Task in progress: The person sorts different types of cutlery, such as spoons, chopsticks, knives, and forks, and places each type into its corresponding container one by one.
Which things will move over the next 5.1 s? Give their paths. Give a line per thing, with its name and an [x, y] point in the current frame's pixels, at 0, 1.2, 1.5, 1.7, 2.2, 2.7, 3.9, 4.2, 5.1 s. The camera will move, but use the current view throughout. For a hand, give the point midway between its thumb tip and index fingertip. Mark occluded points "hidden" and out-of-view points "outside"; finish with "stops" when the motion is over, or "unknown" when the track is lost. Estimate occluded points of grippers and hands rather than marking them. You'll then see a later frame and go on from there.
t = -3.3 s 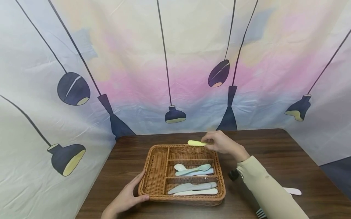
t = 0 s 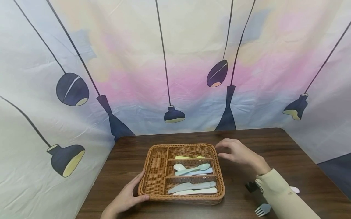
pale pink plastic fork: [295, 190] [295, 190] [295, 190] [295, 190] [295, 190] [295, 190] [265, 182] [264, 181] [257, 172]
right hand: [213, 153] [236, 164] [240, 165] [243, 167] [248, 174] [250, 179] [255, 186] [254, 185] [248, 176]

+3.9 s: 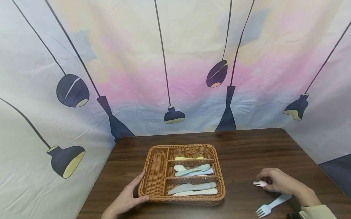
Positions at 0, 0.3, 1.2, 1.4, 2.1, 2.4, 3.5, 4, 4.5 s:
pale pink plastic fork: [264, 184] [263, 182] [257, 175] [254, 172] [243, 164] [236, 160] [215, 149] [204, 148] [198, 147]
right hand: [255, 186] [255, 186] [249, 177] [247, 174] [236, 165] [229, 161] [207, 150] [196, 149] [189, 148]

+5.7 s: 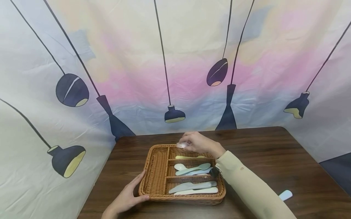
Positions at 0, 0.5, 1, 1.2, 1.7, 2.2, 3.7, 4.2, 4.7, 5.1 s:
pale pink plastic fork: [186, 145] [194, 155] stops
right hand: [177, 147] [177, 147] [178, 147] [180, 148] [189, 149] [199, 150] [226, 162] [231, 167] [236, 176] [242, 184]

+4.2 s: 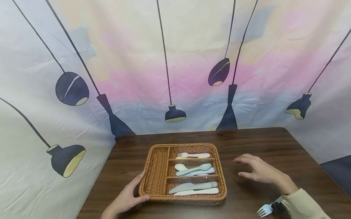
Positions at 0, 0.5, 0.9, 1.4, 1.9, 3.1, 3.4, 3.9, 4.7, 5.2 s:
light blue plastic fork: [272, 205] [272, 205] [272, 205] [272, 205] [272, 205] [256, 187] [249, 179] [238, 170] [226, 153] [209, 146]
right hand: [232, 168] [237, 177] [243, 185] [251, 193] [256, 203] [247, 190] [239, 183] [229, 173] [216, 156] [201, 148]

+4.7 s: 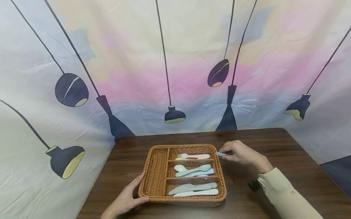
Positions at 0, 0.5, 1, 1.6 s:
light blue plastic fork: [225, 154] [209, 146] [197, 142] [187, 142]
right hand: [216, 157] [200, 148] [189, 144] [178, 144]

